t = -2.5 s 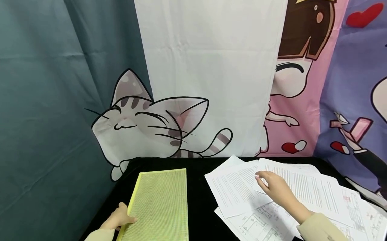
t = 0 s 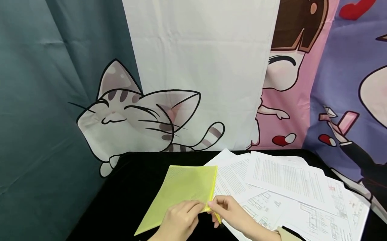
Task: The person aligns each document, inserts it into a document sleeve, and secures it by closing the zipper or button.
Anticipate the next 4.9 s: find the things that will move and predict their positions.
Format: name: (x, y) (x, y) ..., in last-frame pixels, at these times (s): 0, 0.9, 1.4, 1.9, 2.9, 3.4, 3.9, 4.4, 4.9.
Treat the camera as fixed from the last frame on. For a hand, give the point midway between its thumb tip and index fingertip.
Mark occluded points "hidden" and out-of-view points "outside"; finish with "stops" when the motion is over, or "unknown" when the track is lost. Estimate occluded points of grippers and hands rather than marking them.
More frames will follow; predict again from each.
yellow mesh zipper document sleeve: (180, 197) (176, 195) (185, 194) (191, 188) (198, 173) (190, 179) (152, 188) (152, 194) (152, 194)
left hand: (198, 210) (200, 213) (198, 216) (191, 215) (154, 194) (163, 199) (151, 206) (172, 212) (171, 216)
right hand: (209, 210) (206, 211) (215, 196) (223, 188) (245, 171) (236, 178) (238, 177) (231, 186) (223, 195)

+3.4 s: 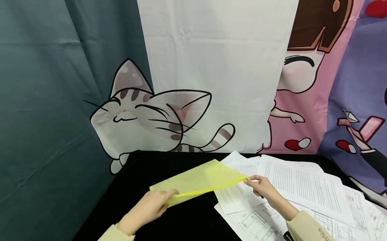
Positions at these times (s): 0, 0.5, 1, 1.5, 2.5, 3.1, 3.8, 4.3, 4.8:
yellow mesh zipper document sleeve: (198, 181) (160, 188) (160, 194) (160, 194) (156, 194) (153, 193) stops
white printed text sheet: (301, 185) (301, 185) (301, 185) (301, 185) (301, 185) (301, 185) (302, 185) (290, 182) (257, 182)
left hand: (171, 199) (159, 206) (179, 213) (179, 217) (174, 205) (171, 212) (185, 212) (214, 193) (215, 172)
right hand: (246, 182) (248, 181) (241, 190) (232, 199) (227, 206) (251, 194) (284, 197) (275, 186) (247, 199)

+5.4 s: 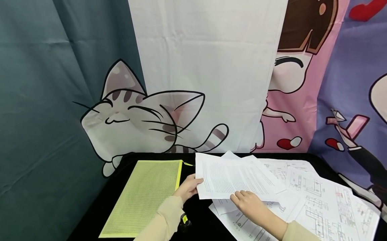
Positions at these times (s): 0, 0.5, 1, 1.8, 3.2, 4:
white printed text sheet: (233, 177) (213, 177) (212, 178) (215, 154) (200, 170) (215, 187)
left hand: (203, 179) (181, 177) (177, 178) (179, 169) (184, 174) (187, 184)
right hand: (233, 201) (257, 177) (246, 173) (245, 167) (237, 176) (243, 183)

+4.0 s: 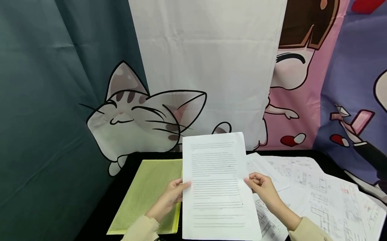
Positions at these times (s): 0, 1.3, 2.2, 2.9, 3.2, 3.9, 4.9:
yellow mesh zipper document sleeve: (151, 194) (154, 195) (166, 199) (169, 199) (172, 200) (173, 199) (180, 200)
white printed text sheet: (218, 184) (224, 199) (224, 198) (217, 197) (210, 198) (204, 197) (180, 200)
left hand: (191, 182) (178, 197) (192, 203) (196, 201) (198, 200) (199, 199) (203, 197)
right hand: (246, 181) (246, 195) (247, 192) (242, 191) (235, 192) (233, 196) (203, 196)

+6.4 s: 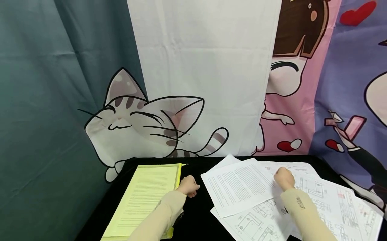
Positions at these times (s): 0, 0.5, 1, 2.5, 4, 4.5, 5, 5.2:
white printed text sheet with ink marks: (242, 186) (241, 187) (227, 171) (207, 147) (190, 167) (202, 190) (204, 195) (204, 195)
left hand: (198, 191) (204, 187) (191, 169) (188, 161) (179, 175) (187, 193) (190, 197) (190, 197)

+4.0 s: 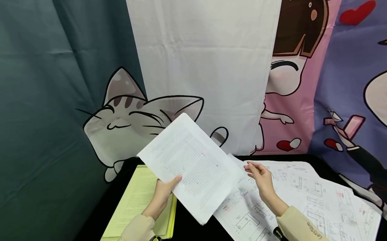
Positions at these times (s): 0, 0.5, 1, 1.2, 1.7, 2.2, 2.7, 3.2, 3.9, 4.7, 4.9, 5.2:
white printed text sheet with ink marks: (190, 167) (204, 189) (206, 195) (207, 195) (212, 184) (217, 166) (216, 164) (213, 167) (196, 177) (204, 190) (204, 190) (206, 181)
left hand: (179, 175) (187, 193) (190, 197) (190, 197) (186, 195) (183, 193) (184, 187) (184, 187) (164, 189) (165, 192) (164, 188) (161, 180)
right hand: (247, 165) (230, 173) (228, 180) (228, 181) (234, 171) (240, 168) (239, 169) (237, 170) (247, 170) (243, 177) (244, 181) (247, 178)

